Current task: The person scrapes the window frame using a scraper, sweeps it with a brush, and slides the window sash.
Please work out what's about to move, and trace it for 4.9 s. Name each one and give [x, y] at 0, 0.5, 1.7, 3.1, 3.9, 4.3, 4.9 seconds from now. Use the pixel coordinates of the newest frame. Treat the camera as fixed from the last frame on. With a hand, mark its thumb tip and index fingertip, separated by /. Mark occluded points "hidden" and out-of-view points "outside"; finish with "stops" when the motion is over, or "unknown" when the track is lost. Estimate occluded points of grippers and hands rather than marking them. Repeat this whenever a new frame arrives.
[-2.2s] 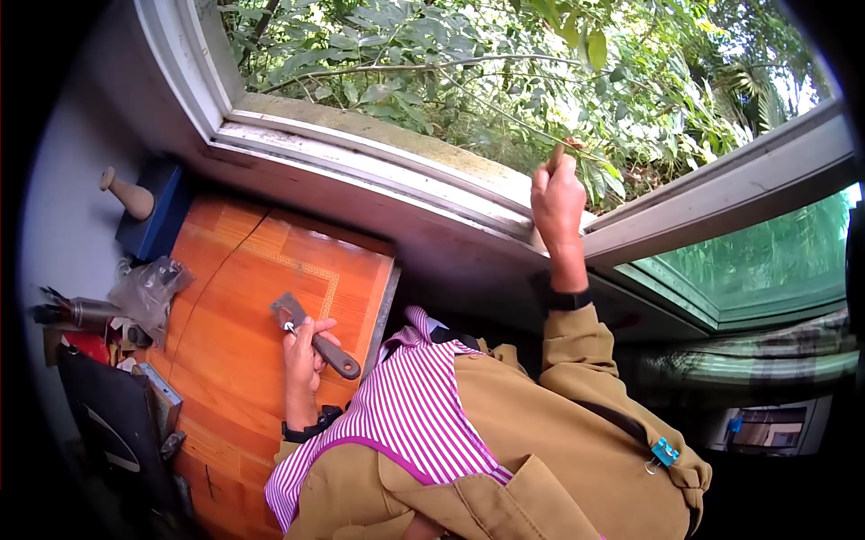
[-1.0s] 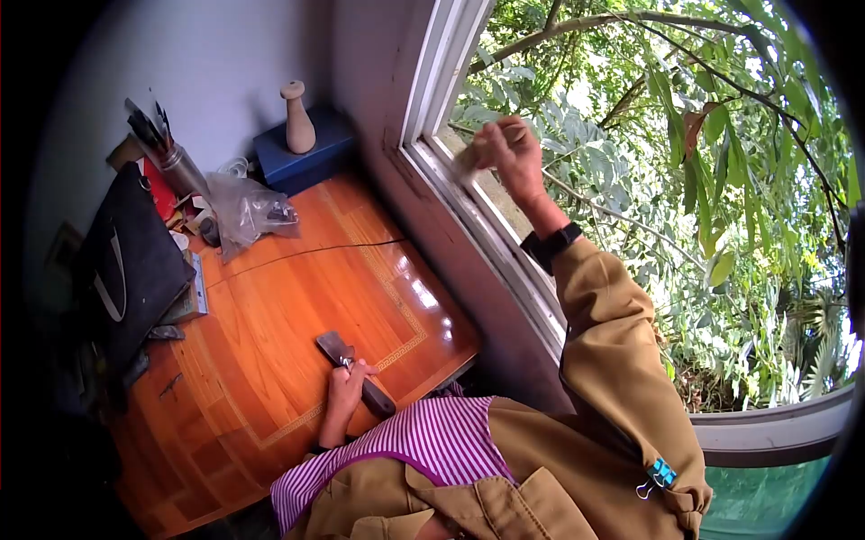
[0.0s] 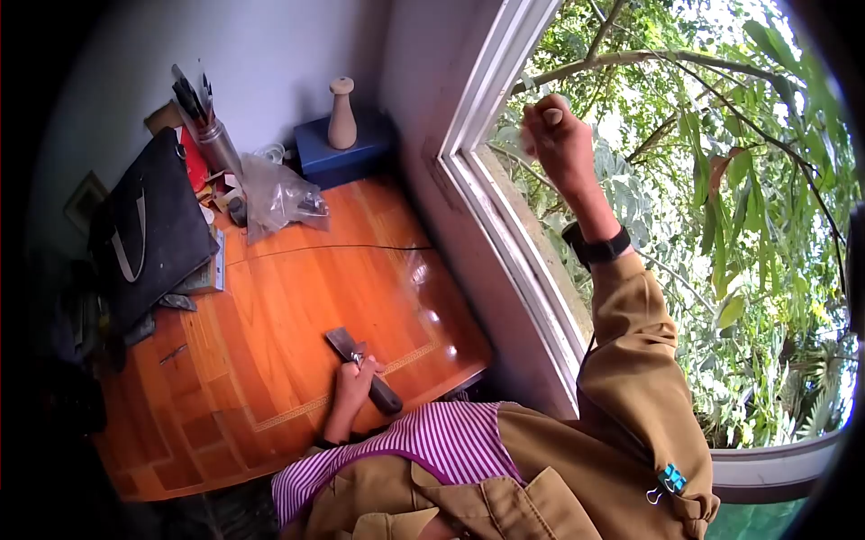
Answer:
wooden-handled paintbrush: [532, 131] [472, 132] outside [470, 112] [584, 503] [627, 507] [630, 486]
small metal spoon: [358, 355] [358, 355] [361, 352] [366, 350] [351, 349] stops
left hand: [370, 360]/[380, 370] [370, 358]/[379, 368] [371, 356]/[378, 367] [375, 360]/[381, 367] [368, 349]/[375, 364] [362, 344]/[369, 357] [361, 342]/[367, 356]
right hand: [520, 114]/[526, 123] [465, 127]/[473, 128] outside [451, 110]/[455, 111] [586, 492]/[585, 498] [633, 500]/[637, 498] [634, 482]/[639, 483]

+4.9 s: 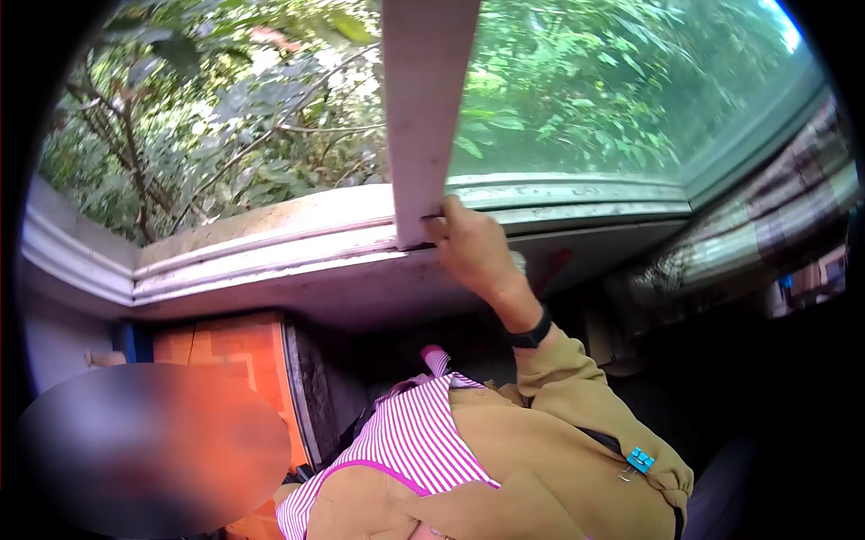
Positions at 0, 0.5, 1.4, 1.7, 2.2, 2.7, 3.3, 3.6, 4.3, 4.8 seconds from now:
wooden-handled paintbrush: [438, 229] [447, 224] [465, 233] [463, 231] [465, 229] [427, 276] [411, 291] [412, 348] [512, 333] [628, 273]
right hand: [432, 223]/[443, 214] [428, 222]/[435, 212] [443, 229]/[449, 222] [438, 228]/[440, 221] [437, 227]/[442, 219] [424, 276]/[443, 267] [417, 343]/[419, 343] [411, 345]/[413, 344] [510, 326]/[507, 337] [627, 267]/[627, 275]

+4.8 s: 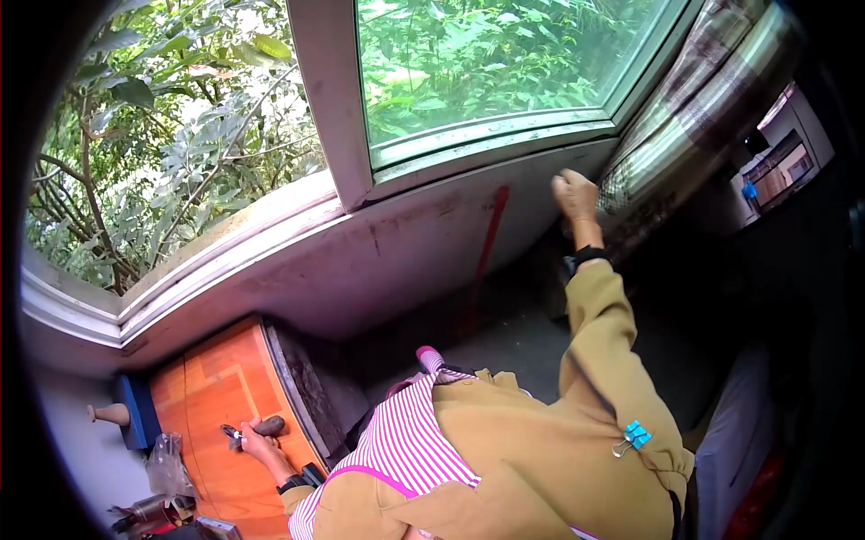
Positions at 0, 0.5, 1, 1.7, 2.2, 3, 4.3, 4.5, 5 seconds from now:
wooden-handled paintbrush: [562, 185] [523, 172] [383, 178] [390, 168] [392, 168] [323, 191] [262, 314] [285, 301] [307, 262]
metal scraper with dark handle: [253, 431] [251, 433] [257, 435] [258, 435] [258, 437] [257, 436] [189, 358] [204, 332] [218, 311]
small metal spoon: [234, 433] [234, 437] [239, 436] [240, 441] [241, 443] [239, 441] [184, 380] [204, 360] [210, 339]
inner sliding window sash: [487, 61] [487, 61] [487, 61] [487, 61] [459, 29] [383, 54] [296, 98] stops
left hand: [239, 422]/[254, 422] [240, 423]/[254, 423] [242, 426]/[260, 426] [246, 427]/[261, 426] [244, 431]/[258, 430] [242, 427]/[257, 426] [183, 355]/[206, 344] [203, 326]/[224, 318] [218, 307]/[238, 308]
right hand: [559, 179]/[562, 187] [517, 166]/[524, 181] [365, 180]/[369, 169] [369, 172]/[371, 172] [370, 175]/[373, 175] [306, 198]/[312, 192] [225, 369]/[231, 348] [243, 350]/[241, 328] [251, 320]/[255, 303]

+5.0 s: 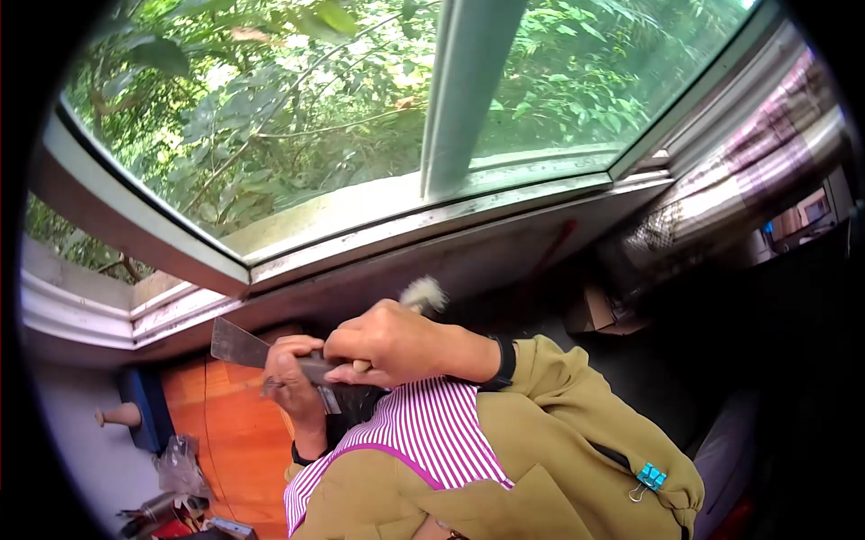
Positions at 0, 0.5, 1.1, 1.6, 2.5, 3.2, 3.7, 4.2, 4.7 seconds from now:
wooden-handled paintbrush: [408, 313] [592, 223] [626, 244] [619, 201] [650, 196] [443, 310] [594, 263] [596, 263] [583, 314]
metal scraper with dark handle: [286, 359] [264, 384] [314, 333] [190, 320] [286, 270] [373, 277] [653, 227] [668, 245] [667, 306]
small metal spoon: [273, 386] [239, 406] [284, 357] [164, 326] [268, 278] [404, 338] [181, 120] [390, 22] hidden
inner sliding window sash: [365, 108] [365, 108] [365, 108] [409, 80] [495, 83] [475, 58] stops
left hand: [284, 351]/[305, 347] [244, 372]/[270, 376] [295, 318]/[324, 326] [183, 303]/[177, 288] [293, 265]/[292, 243] [397, 322]/[396, 261] [211, 133]/[231, 106] [409, 57]/[431, 62] [429, 82]/[438, 75]
right hand: [337, 376]/[343, 357] [572, 187]/[571, 196] [625, 204]/[624, 206] [636, 148]/[637, 161] [671, 143]/[671, 160] [402, 335]/[404, 308] [604, 242]/[612, 222] [628, 250]/[633, 237] [621, 306]/[630, 291]

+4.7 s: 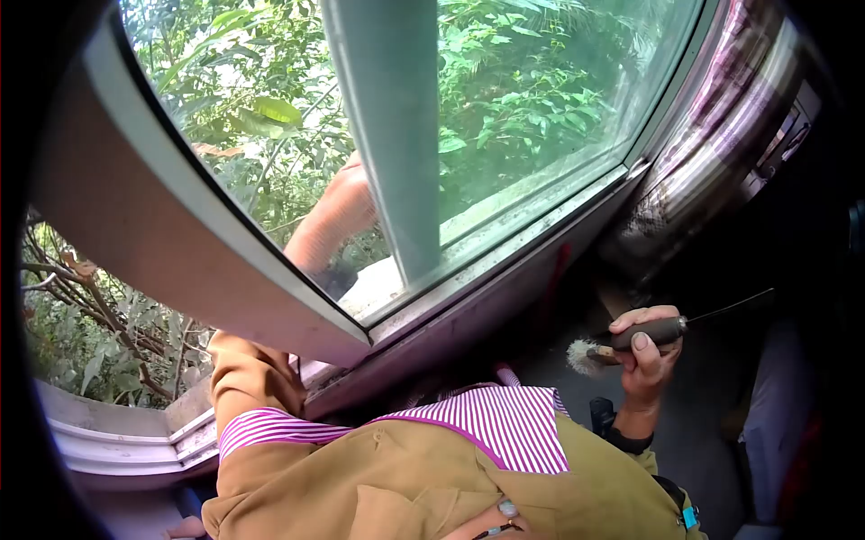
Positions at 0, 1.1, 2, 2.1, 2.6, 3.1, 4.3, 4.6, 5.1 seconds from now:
wooden-handled paintbrush: [605, 356] [545, 351] [447, 384] [438, 382] [425, 398] [423, 450] [225, 441] hidden hidden
metal scraper with dark handle: [683, 324] [627, 289] [412, 352] [403, 354] [370, 391] [345, 472] [200, 465] [187, 464] [180, 462]
small metal spoon: hidden [127, 422] [107, 446] [100, 448] [107, 451] [298, 494] [311, 515] stops
outer sliding window sash: [541, 108] [207, 294] [209, 222] [211, 221] [203, 228] [143, 257] stops
left hand: [393, 168]/[398, 154] [131, 401]/[116, 402] [105, 422]/[103, 433] [104, 424]/[104, 438] [110, 436]/[111, 450] [308, 475]/[329, 481] [315, 512]/[325, 508] stops
right hand: [639, 338]/[644, 319] [580, 324]/[572, 290] [424, 409]/[418, 398] [420, 412]/[415, 400] [409, 433]/[393, 411] [392, 479]/[368, 459] [214, 469]/[198, 453] [196, 467]/[182, 452] [185, 463]/[176, 451]

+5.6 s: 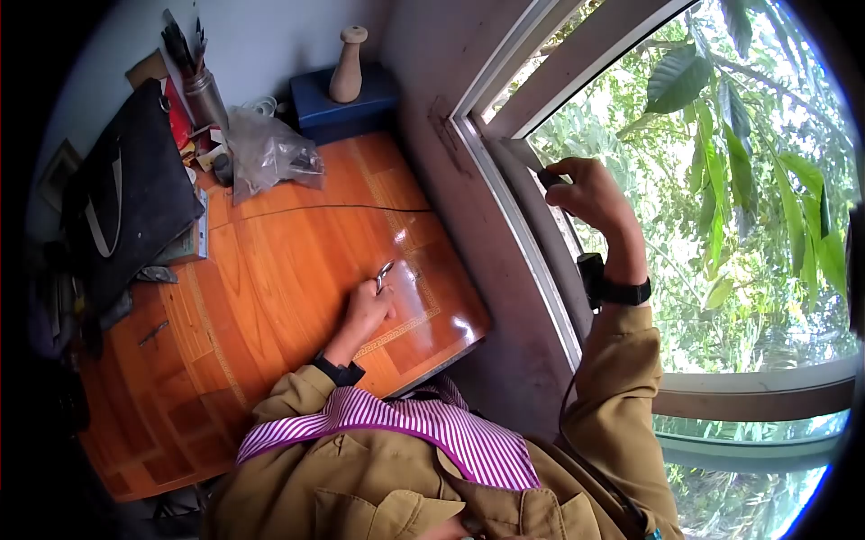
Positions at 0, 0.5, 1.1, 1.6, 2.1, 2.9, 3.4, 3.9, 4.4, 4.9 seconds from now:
wooden-handled paintbrush: hidden hidden [525, 341] [524, 316] [578, 293] [594, 490] outside outside [599, 534] [606, 516]
metal scraper with dark handle: [538, 173] [541, 171] [476, 263] [377, 292] [368, 310] [382, 315] [399, 334] [405, 335] [404, 332] [409, 336]
small metal spoon: [383, 275] [384, 275] [381, 278] [366, 279] [361, 293] [379, 297] [401, 314] [407, 317] [406, 314] [412, 319]
inner sliding window sash: [741, 452] [741, 452] [741, 452] [741, 452] [741, 452] [741, 452] [741, 452] [639, 368] [647, 358] [663, 352]
left hand: [390, 287]/[391, 297] [391, 288]/[392, 298] [396, 283]/[403, 296] [392, 285]/[398, 298] [381, 301]/[384, 311] [396, 307]/[394, 316] [413, 324]/[408, 331] [416, 326]/[414, 333] [414, 324]/[413, 332] [422, 330]/[418, 337]
right hand: [555, 198]/[549, 179] [555, 191]/[549, 174] [474, 292]/[488, 265] [468, 300]/[467, 272] [549, 283]/[547, 268] [603, 455]/[601, 457] [627, 538]/outside [634, 535]/[637, 533] [635, 524]/[636, 525] [637, 500]/[642, 500]

